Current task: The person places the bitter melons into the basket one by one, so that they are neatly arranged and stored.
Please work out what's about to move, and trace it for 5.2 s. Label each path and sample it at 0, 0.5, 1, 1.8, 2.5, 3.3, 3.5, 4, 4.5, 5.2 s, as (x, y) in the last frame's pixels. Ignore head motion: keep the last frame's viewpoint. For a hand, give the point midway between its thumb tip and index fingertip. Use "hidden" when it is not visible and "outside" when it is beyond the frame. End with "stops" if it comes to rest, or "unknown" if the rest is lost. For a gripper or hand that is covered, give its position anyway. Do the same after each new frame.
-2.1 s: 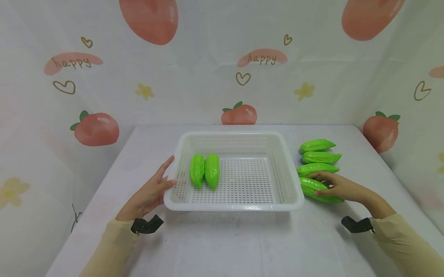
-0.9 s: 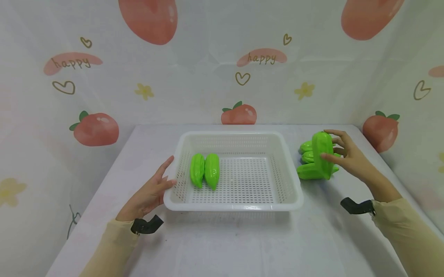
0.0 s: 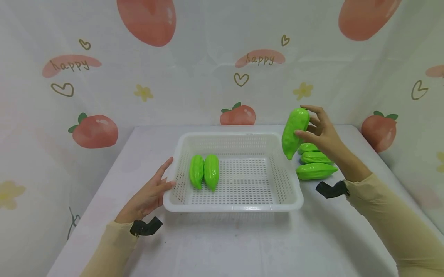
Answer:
green bitter melon: (295, 132) (259, 131) (237, 143) (229, 163) (226, 171) stops
right hand: (298, 119) (262, 118) (238, 132) (226, 152) (223, 159) (222, 160) (222, 160) (222, 159) (222, 159) (225, 157)

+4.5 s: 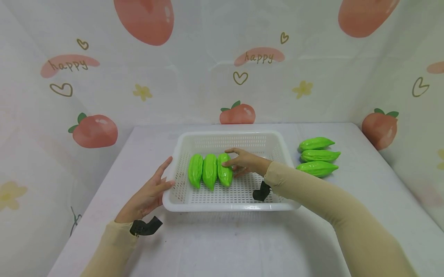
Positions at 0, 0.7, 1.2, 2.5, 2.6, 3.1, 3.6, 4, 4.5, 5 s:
right hand: (221, 158) (224, 156) (232, 143) (316, 132) (317, 139) (319, 150) (319, 159) (312, 165) (309, 169) (310, 169)

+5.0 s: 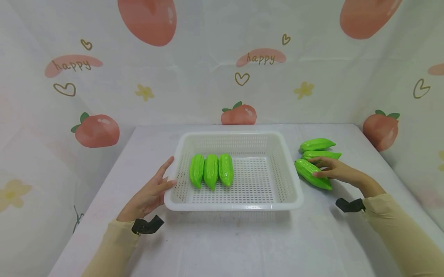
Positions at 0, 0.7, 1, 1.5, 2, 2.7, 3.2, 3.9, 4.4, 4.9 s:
green bitter melon: (313, 175) (316, 157) (315, 145) (294, 126) (261, 129) (244, 147) (242, 162) (241, 169) stops
right hand: (311, 170) (319, 151) (318, 136) (298, 114) (263, 118) (242, 138) (238, 151) (237, 160) stops

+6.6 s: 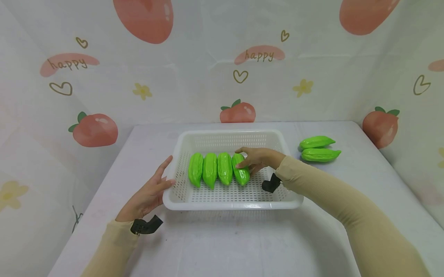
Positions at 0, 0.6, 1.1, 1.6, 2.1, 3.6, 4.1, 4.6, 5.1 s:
green bitter melon: (320, 155) (320, 155) (320, 155) (320, 155) (320, 155) (320, 155) (320, 160) (318, 166) (317, 168)
right hand: (233, 161) (234, 160) (237, 149) (250, 128) (282, 106) (316, 139) (315, 148) (315, 158) (315, 159)

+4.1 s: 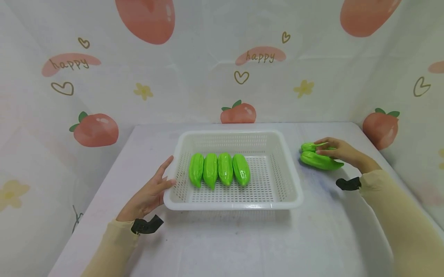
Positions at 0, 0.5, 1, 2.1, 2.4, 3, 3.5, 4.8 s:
green bitter melon: (321, 161) (319, 167) (318, 169) (317, 152) (316, 143) (305, 134) (285, 142) (252, 156)
right hand: (316, 149) (316, 159) (315, 160) (317, 142) (318, 132) (310, 122) (289, 133) (250, 151)

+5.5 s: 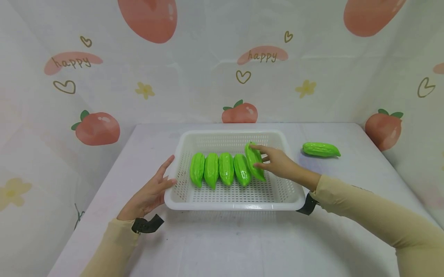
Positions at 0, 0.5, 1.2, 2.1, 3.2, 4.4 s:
green bitter melon: (255, 162) (256, 167) (258, 169) stops
right hand: (250, 156) (252, 162) (253, 166) (253, 167) (250, 160) (285, 140)

